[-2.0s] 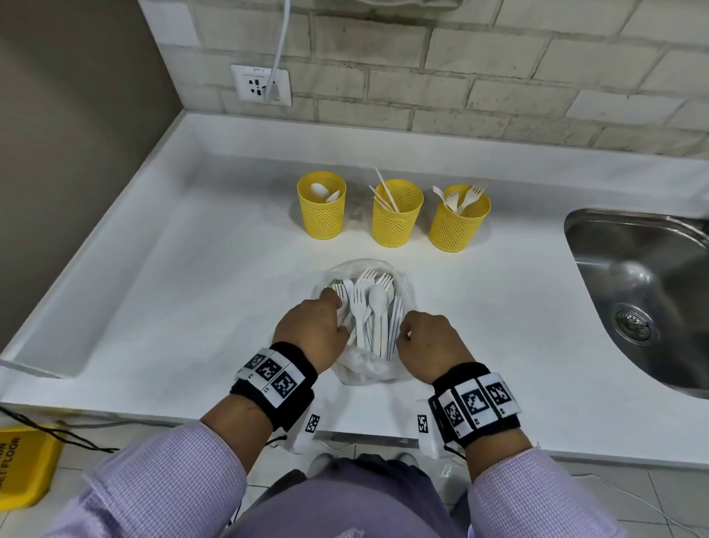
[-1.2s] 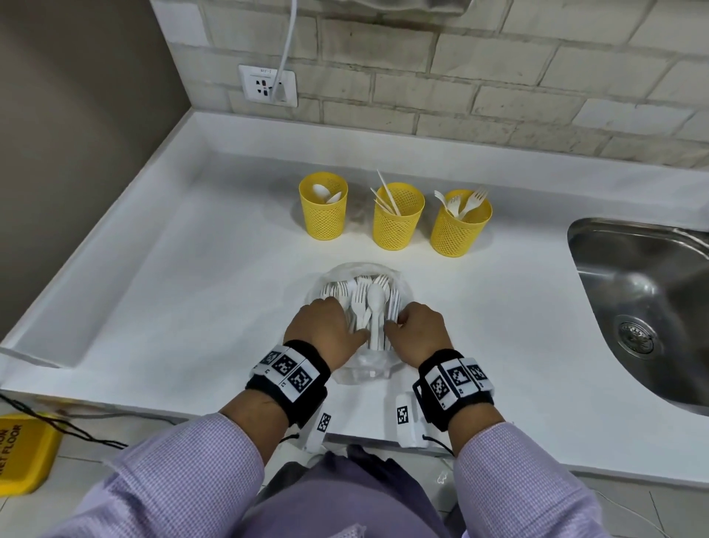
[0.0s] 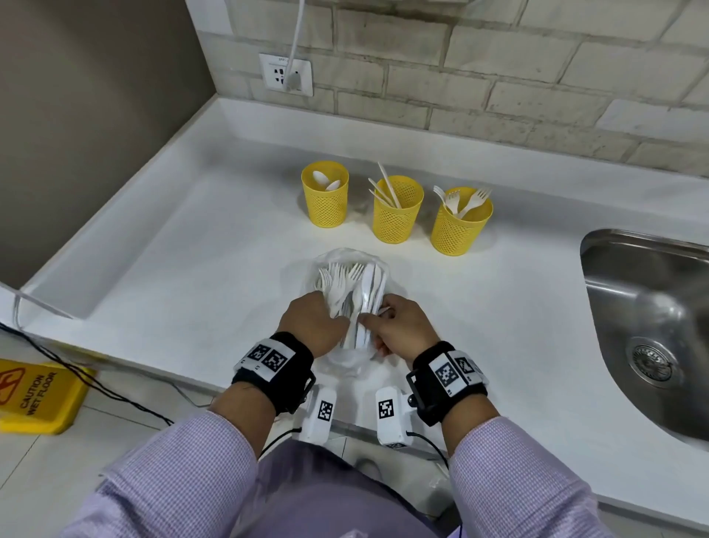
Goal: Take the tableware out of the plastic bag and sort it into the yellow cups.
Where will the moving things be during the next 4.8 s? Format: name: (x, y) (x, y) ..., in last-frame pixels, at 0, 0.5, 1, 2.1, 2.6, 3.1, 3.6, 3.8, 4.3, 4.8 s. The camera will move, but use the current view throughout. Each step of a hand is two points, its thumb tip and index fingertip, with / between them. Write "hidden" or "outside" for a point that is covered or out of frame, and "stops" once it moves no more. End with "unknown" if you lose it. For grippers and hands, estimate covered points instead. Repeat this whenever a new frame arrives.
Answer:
left hand: (342, 318)/(329, 318) (358, 322)/(346, 328) (357, 331)/(359, 326) (346, 318)/(338, 320) (352, 327)/(352, 314) (341, 323)/(346, 311) (365, 337)/(367, 318) (369, 330)/(366, 307) (371, 318)/(372, 293) (368, 313)/(371, 285)
right hand: (364, 315)/(367, 317) (367, 310)/(380, 320) (367, 302)/(370, 309) (344, 310)/(363, 324) (353, 318)/(359, 323) (360, 317)/(366, 313) (349, 312)/(354, 302) (353, 304)/(358, 294) (367, 284)/(365, 273) (366, 282)/(358, 256)

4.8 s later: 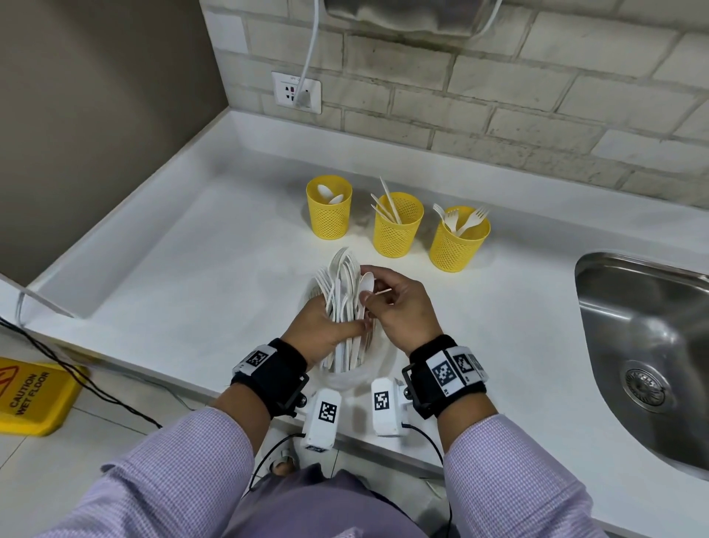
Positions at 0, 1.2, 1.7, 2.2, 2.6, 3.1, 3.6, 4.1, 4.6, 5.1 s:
bundle of mixed white plastic cutlery: (347, 297) (363, 259) (364, 243) (374, 243) (378, 235) (392, 254) (390, 246) (370, 235) (349, 237) (326, 217)
bunch of white plastic knives: hidden hidden hidden hidden hidden hidden (411, 217) (385, 201) (363, 210) (339, 190)
left hand: (365, 324)/(369, 297) (391, 302)/(386, 270) (389, 257)/(389, 241) (406, 269)/(392, 247) (415, 267)/(415, 260) (418, 283)/(414, 255) (406, 270)/(408, 270) (398, 258)/(397, 260) (372, 260)/(369, 253) (345, 245)/(346, 250)
right hand: (364, 294)/(358, 269) (351, 231)/(366, 209) (347, 305)/(367, 249) (368, 301)/(362, 306) (363, 287)/(359, 259) (397, 261)/(368, 250) (395, 264)/(370, 254) (420, 251)/(395, 256) (388, 214)/(387, 206) (374, 201)/(370, 192)

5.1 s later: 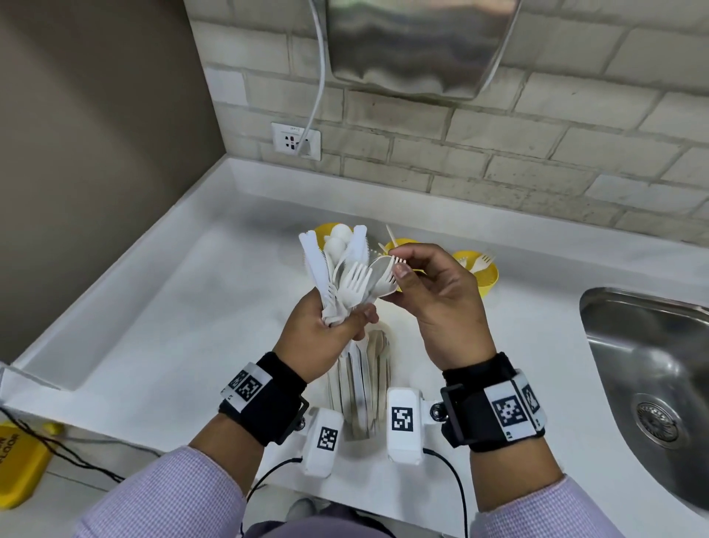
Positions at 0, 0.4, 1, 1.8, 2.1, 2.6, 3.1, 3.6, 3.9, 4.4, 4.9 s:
bundle of mixed white plastic cutlery: (346, 282) (335, 275) (335, 269) (343, 265) (345, 266) (345, 268) (349, 270) stops
bunch of white plastic knives: (356, 251) (351, 248) (356, 245) (363, 237) (365, 237) (369, 233) (404, 215) (450, 172) (401, 220) (405, 216) (389, 216)
left hand: (364, 308)/(365, 312) (352, 298)/(346, 297) (357, 298)/(355, 298) (361, 293)/(361, 291) (359, 294)/(362, 291) (360, 293)/(360, 290) (362, 293)/(359, 291) (363, 292)/(358, 287) (363, 287)/(358, 278) (366, 289)/(361, 276) (366, 287)/(364, 256)
right hand: (397, 267)/(394, 258) (391, 259)/(391, 246) (365, 250)/(361, 235) (371, 228)/(372, 228) (370, 225)/(373, 229) (369, 233)/(369, 231) (428, 189)/(419, 193) (429, 157)/(429, 175) (377, 222)/(382, 238) (381, 216)/(382, 227) (355, 225)/(360, 227)

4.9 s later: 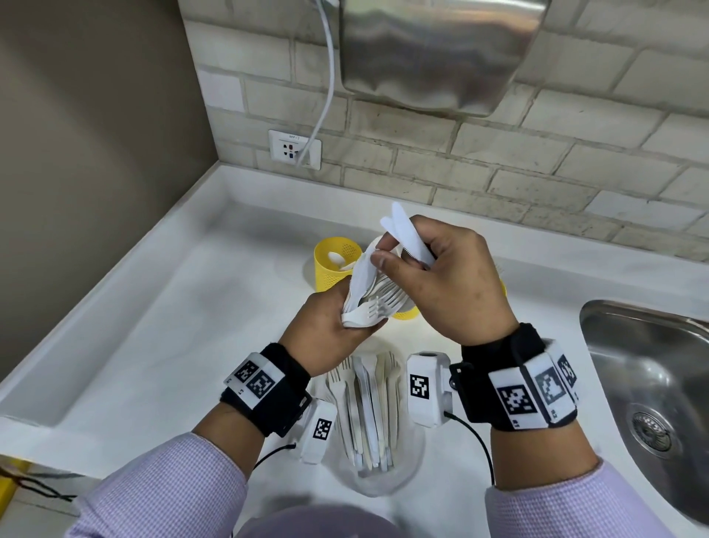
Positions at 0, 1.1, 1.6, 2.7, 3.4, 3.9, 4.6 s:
bundle of mixed white plastic cutlery: (368, 294) (374, 296) (377, 293) (367, 300) (333, 306) (383, 309) (399, 304)
bunch of white plastic knives: (417, 244) (452, 233) (524, 243) (504, 243) (555, 261) (510, 286) (626, 298)
left hand: (383, 313)/(381, 281) (382, 319)/(370, 299) (384, 318)/(373, 291) (378, 326)/(362, 308) (371, 328)/(360, 327) (420, 331)/(423, 339) (438, 318)/(424, 333)
right hand: (379, 253)/(385, 255) (457, 215)/(440, 223) (565, 201)/(539, 203) (505, 201)/(499, 205) (505, 218)/(516, 260) (457, 253)/(462, 312) (610, 264)/(579, 281)

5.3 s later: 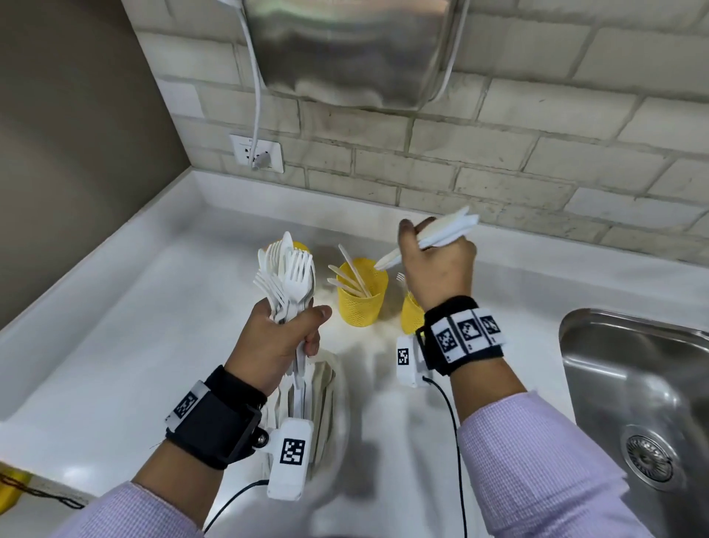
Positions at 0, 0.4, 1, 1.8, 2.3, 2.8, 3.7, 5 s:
bundle of mixed white plastic cutlery: (290, 291) (284, 285) (300, 280) (310, 281) (315, 283) (314, 283) (316, 278) (335, 280)
bunch of white plastic knives: (429, 237) (374, 251) (361, 253) (344, 260) stops
bunch of white plastic forks: hidden hidden hidden hidden (342, 279) (358, 280) (414, 263) (389, 277)
left hand: (326, 312)/(305, 327) (319, 309)/(297, 322) (333, 299)/(318, 308) (329, 303)/(328, 295) (338, 302)/(327, 277) (338, 300)/(322, 268) (341, 296)/(328, 265) (351, 302)/(331, 282)
right hand: (408, 222)/(412, 251) (355, 247)/(369, 268) (344, 258)/(375, 248) (334, 298)/(344, 287) (330, 288)/(350, 291) (355, 283)/(363, 281) (412, 249)/(407, 258) (374, 266)/(362, 298)

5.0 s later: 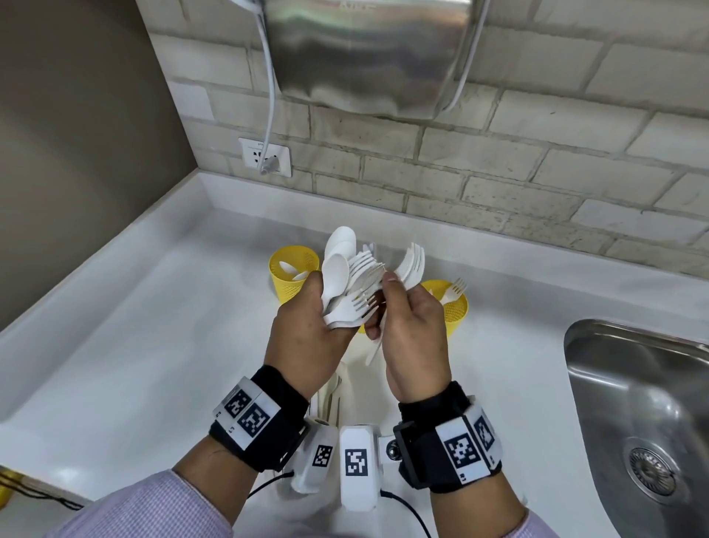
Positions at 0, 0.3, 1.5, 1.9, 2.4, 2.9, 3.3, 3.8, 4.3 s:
bundle of mixed white plastic cutlery: (348, 286) (334, 283) (349, 285) (356, 290) (364, 302) (368, 304) (374, 304) (367, 295) (368, 297)
bunch of white plastic forks: (403, 284) (427, 281) (447, 278) (451, 275) (457, 279) (449, 272) (496, 256) (444, 267) (425, 257)
left hand: (363, 309)/(344, 288) (369, 318)/(351, 278) (371, 303)/(373, 310) (377, 307)/(372, 313) (370, 326)/(381, 288) (374, 325)/(378, 298) (380, 329)/(385, 310) (382, 320)/(372, 328) (386, 322)/(378, 327)
right hand: (389, 273)/(375, 305) (442, 258)/(415, 272) (410, 265)/(405, 273) (405, 269)/(399, 269) (406, 279)/(401, 289) (424, 277)/(433, 296) (457, 253)/(447, 257) (445, 249)/(424, 273) (417, 253)/(396, 269)

